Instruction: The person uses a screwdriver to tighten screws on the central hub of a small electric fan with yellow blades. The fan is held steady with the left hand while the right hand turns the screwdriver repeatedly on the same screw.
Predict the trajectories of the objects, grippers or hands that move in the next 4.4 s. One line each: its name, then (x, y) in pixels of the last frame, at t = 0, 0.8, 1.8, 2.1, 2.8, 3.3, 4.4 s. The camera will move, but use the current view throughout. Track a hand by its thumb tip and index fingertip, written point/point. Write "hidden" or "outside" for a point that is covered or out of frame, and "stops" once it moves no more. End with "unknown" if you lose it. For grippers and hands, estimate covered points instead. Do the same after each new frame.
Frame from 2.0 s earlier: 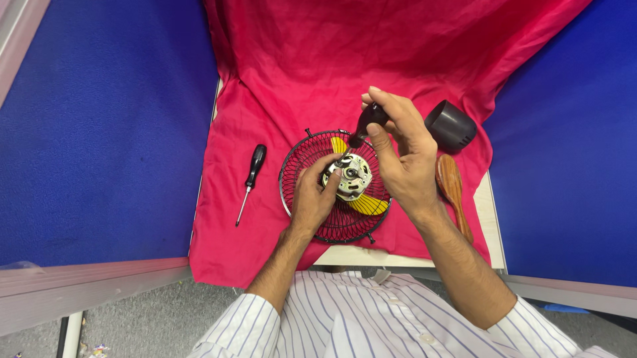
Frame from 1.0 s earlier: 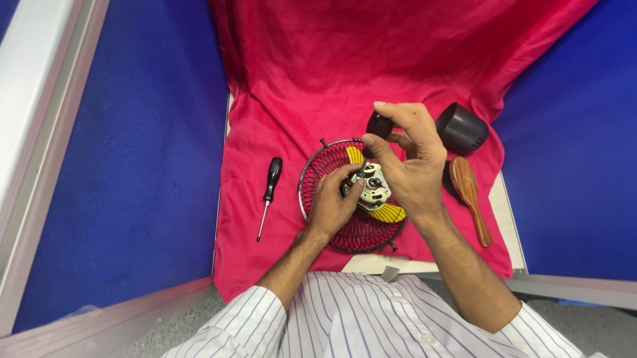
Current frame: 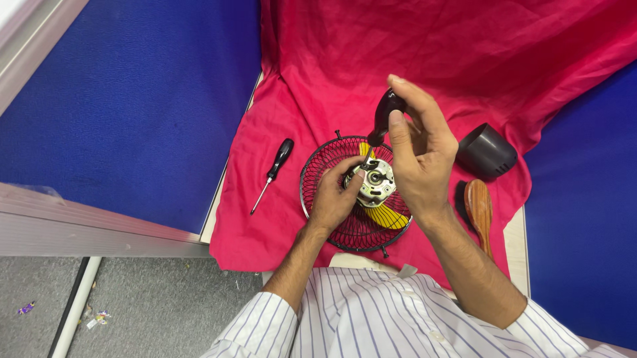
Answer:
large black-handled screwdriver: (382, 122) (398, 118) (394, 122) (393, 124) (392, 125) (403, 125) (420, 200)
right hand: (390, 117)/(398, 88) (394, 106)/(413, 80) (379, 118)/(397, 86) (385, 126)/(397, 88) (382, 120)/(400, 91) (395, 124)/(425, 84) (398, 200)/(402, 184)

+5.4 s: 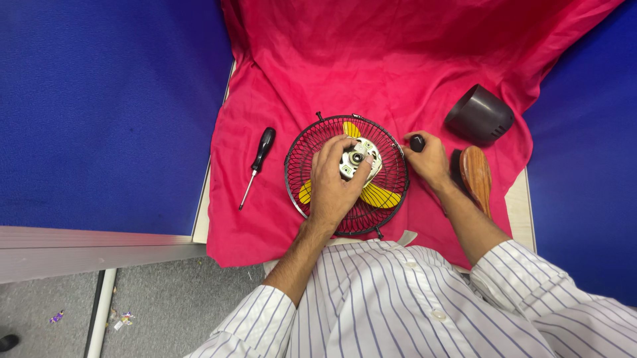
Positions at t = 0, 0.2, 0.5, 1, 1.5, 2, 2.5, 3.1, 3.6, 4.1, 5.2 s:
large black-handled screwdriver: (417, 144) (410, 147) (409, 145) (432, 151) (407, 169) (396, 171) (398, 170) (398, 174) stops
small metal screw: hidden hidden hidden (408, 143) (381, 160) (373, 165) (375, 162) (372, 167) stops
left hand: (370, 161)/(352, 142) (370, 164)/(354, 143) (369, 164)/(354, 142) (370, 160)/(360, 142) (368, 162)/(359, 139) (368, 164)/(350, 133) (367, 172)/(354, 155) (364, 174)/(363, 162) stops
right hand: (401, 146)/(406, 137) (395, 150)/(399, 144) (396, 148)/(400, 147) (410, 147)/(410, 149) (384, 168)/(382, 162) (376, 172)/(377, 161) (381, 170)/(382, 161) (374, 174)/(373, 165) stops

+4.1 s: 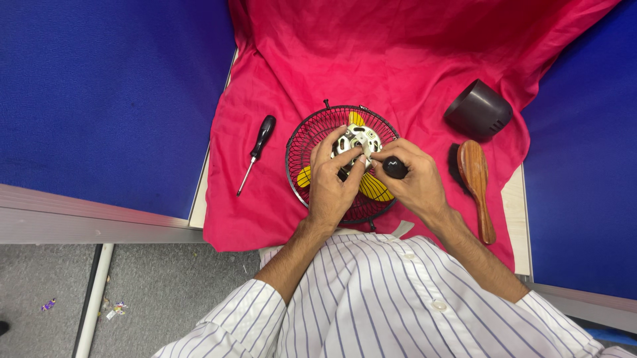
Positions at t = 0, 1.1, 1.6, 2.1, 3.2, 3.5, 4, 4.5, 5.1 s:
large black-handled screwdriver: (394, 167) (396, 165) (394, 166) (398, 166) (395, 162) (396, 158) (399, 152) (427, 140) (422, 117)
right hand: (375, 166)/(374, 155) (377, 165)/(376, 156) (377, 165)/(377, 153) (376, 167)/(374, 156) (381, 168)/(378, 160) (374, 167)/(372, 159) (376, 162)/(374, 157) (412, 115)/(411, 113) (439, 76)/(432, 84)

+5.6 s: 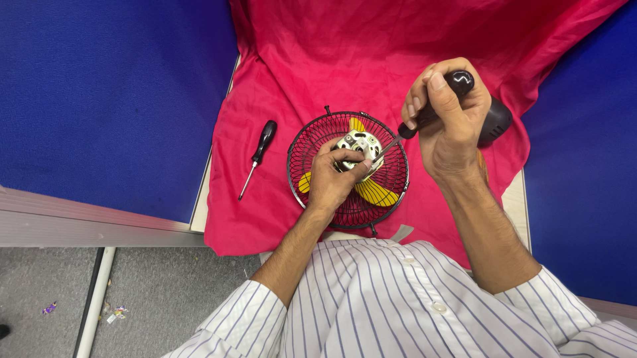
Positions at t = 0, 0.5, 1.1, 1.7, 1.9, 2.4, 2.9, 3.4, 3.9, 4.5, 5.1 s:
large black-handled screwdriver: (422, 116) (421, 111) (402, 113) (415, 109) stops
right hand: (436, 77)/(431, 87) (450, 81)/(427, 73) (406, 109)/(423, 65) (407, 95)/(434, 60) (408, 105)/(431, 71) (416, 99)/(437, 68) (430, 105)/(438, 66) (404, 108)/(428, 66) (410, 112)/(436, 62) (397, 114)/(426, 69) (418, 117)/(438, 74)

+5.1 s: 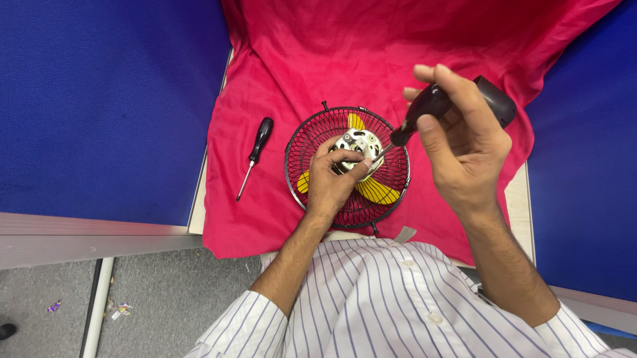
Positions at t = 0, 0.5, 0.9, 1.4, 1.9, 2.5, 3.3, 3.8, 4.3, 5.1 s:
large black-handled screwdriver: (416, 118) (417, 121) (420, 116) (418, 118) (414, 125) (417, 121) (411, 122) (402, 131) (410, 127) (414, 132)
right hand: (420, 123)/(443, 77) (400, 117)/(430, 71) (410, 118)/(437, 70) (421, 122)/(440, 75) (394, 128)/(422, 83) (415, 131)/(438, 80) (412, 133)/(422, 91) (393, 143)/(407, 100) (392, 130)/(417, 89) (398, 131)/(422, 97)

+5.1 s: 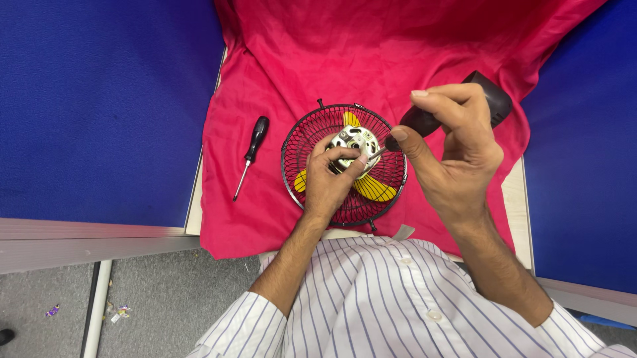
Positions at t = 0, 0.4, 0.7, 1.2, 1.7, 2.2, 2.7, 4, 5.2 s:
large black-handled screwdriver: (409, 127) (415, 124) (416, 114) (414, 119) (416, 117) (413, 118) (415, 118) (415, 116) (409, 134)
right hand: (393, 126)/(416, 91) (400, 124)/(426, 78) (420, 119)/(439, 72) (406, 119)/(425, 76) (409, 115)/(433, 65) (416, 122)/(436, 71) (427, 120)/(439, 75) (413, 118)/(435, 72) (420, 109)/(412, 117)

